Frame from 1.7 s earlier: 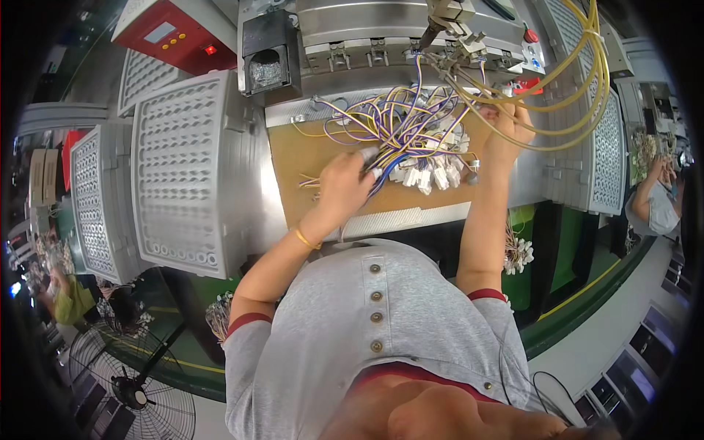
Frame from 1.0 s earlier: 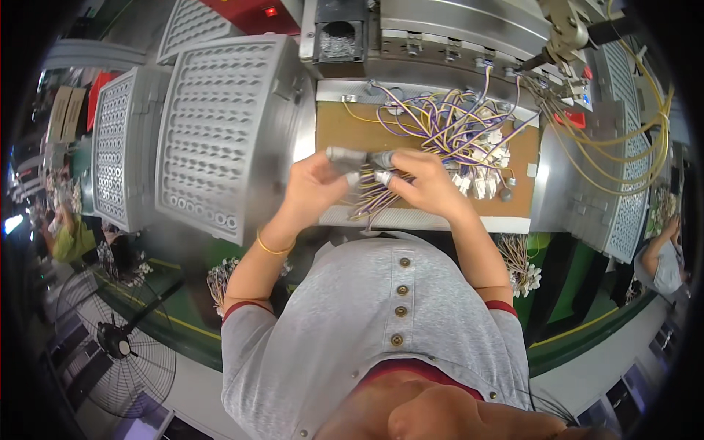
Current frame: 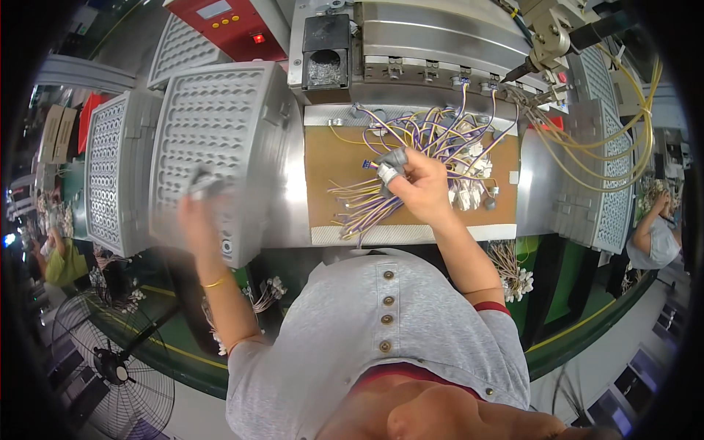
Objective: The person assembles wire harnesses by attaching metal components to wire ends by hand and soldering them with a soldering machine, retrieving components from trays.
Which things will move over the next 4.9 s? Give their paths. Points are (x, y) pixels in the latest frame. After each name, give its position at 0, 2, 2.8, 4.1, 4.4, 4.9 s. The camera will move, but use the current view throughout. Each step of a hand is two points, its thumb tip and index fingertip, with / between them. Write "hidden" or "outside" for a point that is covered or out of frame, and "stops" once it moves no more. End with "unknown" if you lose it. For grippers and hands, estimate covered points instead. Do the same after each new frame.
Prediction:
bundle of purple and yellow wire harnesses: (431, 165) (443, 156) (429, 161) (415, 168) (437, 157) (437, 157)
round metal motor: (205, 183) (338, 234) (528, 126) (520, 96) stops
purple and yellow wire harness: (391, 167) hidden (498, 152) (505, 132) stops
purple and yellow wire harness: hidden hidden hidden hidden (363, 169) (367, 148)
left hand: (209, 184)/(206, 171) (402, 189)/(411, 176) (379, 171)/(386, 157) (327, 168)/(333, 154) (324, 166)/(327, 153) (161, 215)/(159, 218)
right hand: (386, 175)/(385, 168) (349, 235)/(350, 209) (536, 124)/(534, 124) (417, 133)/(416, 118) (348, 172)/(342, 156) (355, 151)/(373, 152)

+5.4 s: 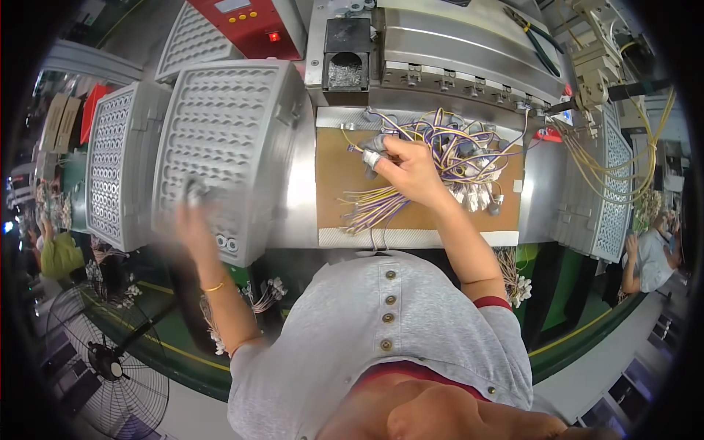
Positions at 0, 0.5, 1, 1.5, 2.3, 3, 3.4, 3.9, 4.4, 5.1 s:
bundle of purple and yellow wire harnesses: (449, 163) (449, 163) (449, 163) (427, 172) (449, 166) (449, 166) (449, 166) (449, 166) (449, 166) (427, 168)
round metal motor: (196, 192) (354, 166) (369, 165) (420, 104) (410, 79) stops
round metal motor: hidden (189, 230) (189, 230) (189, 230) (189, 230) (181, 231) (263, 171) (356, 165) (375, 170) (446, 119)
purple and yellow wire harness: (385, 156) (391, 167) (398, 171) (433, 142) (414, 118) stops
purple and yellow wire harness: hidden hidden hidden hidden hidden (384, 160) (385, 162) (393, 170) (402, 178) (444, 155)
left hand: (199, 197)/(192, 182) (357, 178)/(358, 146) (367, 169)/(373, 152) (395, 188)/(400, 172) (325, 175)/(335, 163) (185, 229)/(176, 226) (260, 187)/(253, 167) (357, 180)/(357, 149) (366, 182)/(369, 156) (396, 179)/(399, 161)
right hand: (373, 160)/(376, 158) (380, 168)/(381, 166) (382, 176)/(390, 178) (426, 112)/(422, 111) (410, 138)/(415, 135) (367, 164)/(374, 157) (371, 165)/(370, 159) (380, 171)/(381, 168) (388, 182)/(397, 175) (440, 129)/(435, 127)

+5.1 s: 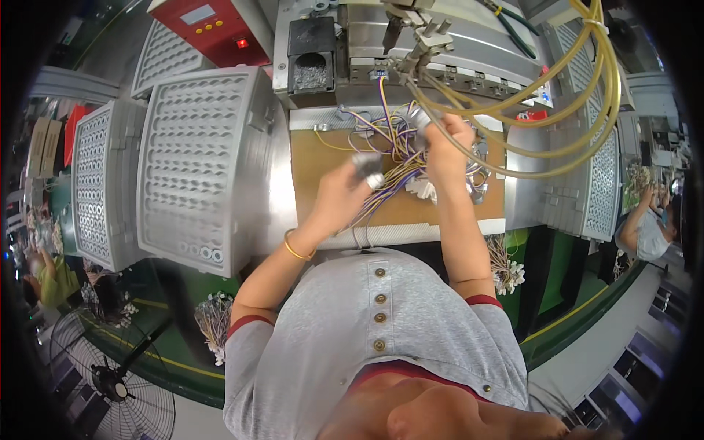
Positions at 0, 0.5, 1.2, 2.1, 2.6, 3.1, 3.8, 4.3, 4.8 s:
bundle of purple and yellow wire harnesses: (405, 163) (404, 160) (437, 159) stops
round metal motor: (418, 112) (417, 92) hidden hidden hidden (416, 76) stops
round metal motor: (184, 249) (184, 249) (184, 249) (175, 241) (346, 171) (362, 172) (371, 176) (329, 168) (346, 194)
purple and yellow wire harness: (420, 148) (415, 130) hidden hidden (412, 116) stops
purple and yellow wire harness: hidden hidden (360, 182) (385, 170) (385, 172) (389, 175) (403, 177) hidden hidden
left hand: (375, 176)/(376, 157) (382, 179)/(385, 167) (326, 190)/(330, 180) (179, 235)/(167, 226) (350, 185)/(347, 152) (359, 180)/(361, 158) (369, 185)/(373, 155) (324, 169)/(331, 156) (333, 188)/(339, 173)
right hand: (416, 122)/(411, 120) (427, 93)/(426, 100) (363, 190)/(358, 177) (371, 176)/(369, 167) (373, 177)/(374, 173) (377, 180)/(384, 180) (394, 179)/(403, 178) (446, 157)/(445, 144) (539, 100)/(546, 94)

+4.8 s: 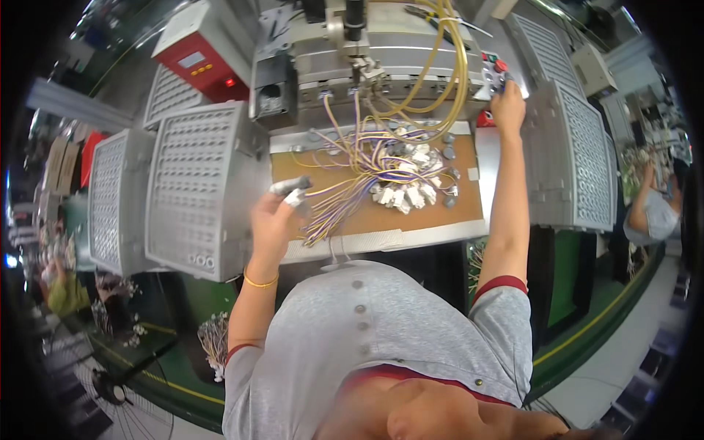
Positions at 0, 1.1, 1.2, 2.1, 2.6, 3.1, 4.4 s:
round metal motor: (295, 191) (316, 179) (315, 178) (309, 170) (303, 169) (310, 172) (392, 99)
purple and yellow wire harness: hidden (353, 179) (352, 178) (340, 171) (348, 165) (342, 173) (388, 135)
left hand: (295, 194)/(300, 181) (330, 197)/(329, 169) (329, 196)/(328, 168) (324, 190)/(322, 162) (321, 190)/(321, 166) (323, 190)/(322, 164) (350, 201)/(355, 188)
right hand: (500, 94)/(505, 86) (350, 182)/(354, 181) (350, 182)/(354, 181) (342, 181)/(350, 177) (347, 176)/(348, 174) (343, 183)/(347, 179) (407, 104)/(408, 103)

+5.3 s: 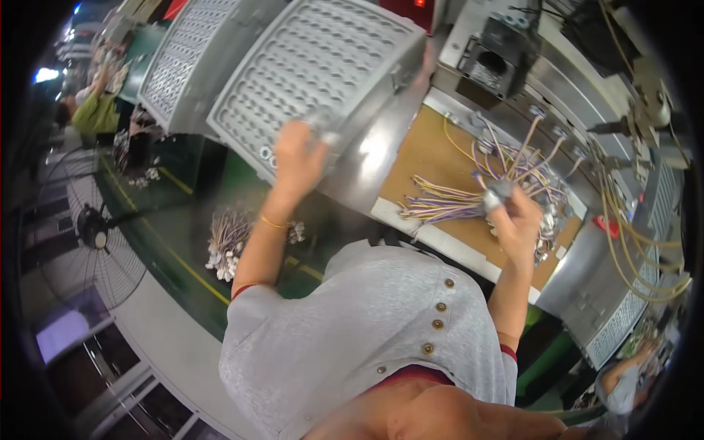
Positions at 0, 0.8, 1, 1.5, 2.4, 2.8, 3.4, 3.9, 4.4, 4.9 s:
bundle of purple and yellow wire harnesses: (500, 192) (500, 192) (500, 192) (500, 192) (506, 200) (502, 202) (526, 203) stops
round metal motor: (321, 123) (480, 184) (487, 187) (494, 194) (584, 187) (590, 172) hidden hidden hidden hidden
round metal motor: (265, 153) (265, 153) (265, 153) (265, 153) (265, 153) (276, 139) (292, 119) (303, 128) (465, 186) (475, 190)
purple and yellow wire harness: (495, 196) (487, 199) (488, 202) (494, 213) (549, 210) (555, 201) (570, 203) stops
left hand: (322, 143)/(317, 124) (458, 195)/(468, 165) (462, 200)/(473, 171) (472, 195)/(484, 182) (467, 209)/(482, 204) (430, 187)/(445, 180) (295, 135)/(298, 116) (322, 144)/(320, 124) (462, 198)/(474, 170) (468, 188)/(479, 177)
right hand: (486, 198)/(485, 188) (479, 196)/(482, 194) (479, 199)/(483, 197) (480, 207)/(482, 209) (594, 189)/(585, 189) (594, 184)/(590, 183) (484, 204)/(483, 185) (479, 196)/(479, 188) (483, 200)/(485, 197) (480, 203)/(487, 204)

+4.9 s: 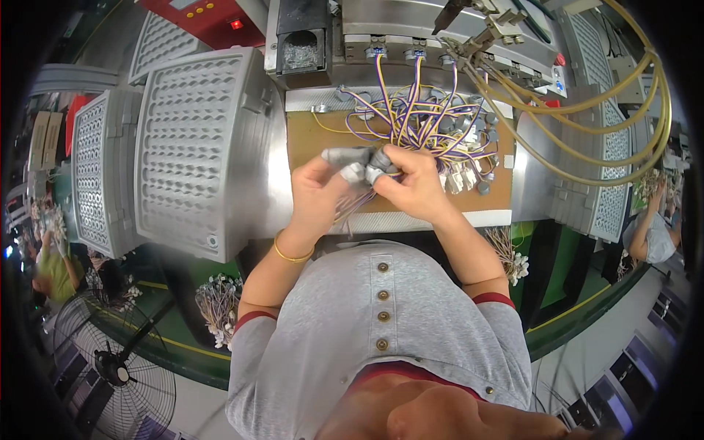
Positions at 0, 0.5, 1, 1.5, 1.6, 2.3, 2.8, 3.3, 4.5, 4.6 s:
bundle of purple and yellow wire harnesses: (440, 143) (440, 143) (436, 153) (432, 153) (428, 153) (410, 153) stops
round metal motor: (365, 166) (402, 201) (517, 97) (513, 77) hidden hidden hidden hidden (521, 80) (521, 80)
round metal motor: (212, 242) (212, 242) (212, 242) (212, 242) (212, 242) (199, 237) (189, 233) (245, 201) (386, 165) (394, 159)
purple and yellow wire harness: (396, 174) (414, 193) (489, 139) (490, 124) stops
purple and yellow wire harness: hidden hidden hidden hidden hidden (353, 185) (393, 175) (376, 172) (413, 164) (415, 167)
left hand: (355, 170)/(361, 153) (393, 182)/(398, 165) (385, 178)/(387, 174) (350, 189)/(358, 179) (337, 188)/(345, 177) (322, 198)/(327, 182) (213, 227)/(201, 217) (248, 200)/(241, 178) (377, 161)/(379, 136) (383, 175)/(382, 158)
right hand: (375, 176)/(384, 172) (388, 219)/(394, 182) (512, 102)/(508, 102) (515, 84)/(510, 90) (518, 93)/(514, 99) (363, 189)/(360, 181) (381, 183)/(376, 177) (371, 174)/(364, 166) (390, 168)/(385, 158) (370, 178)/(367, 166)

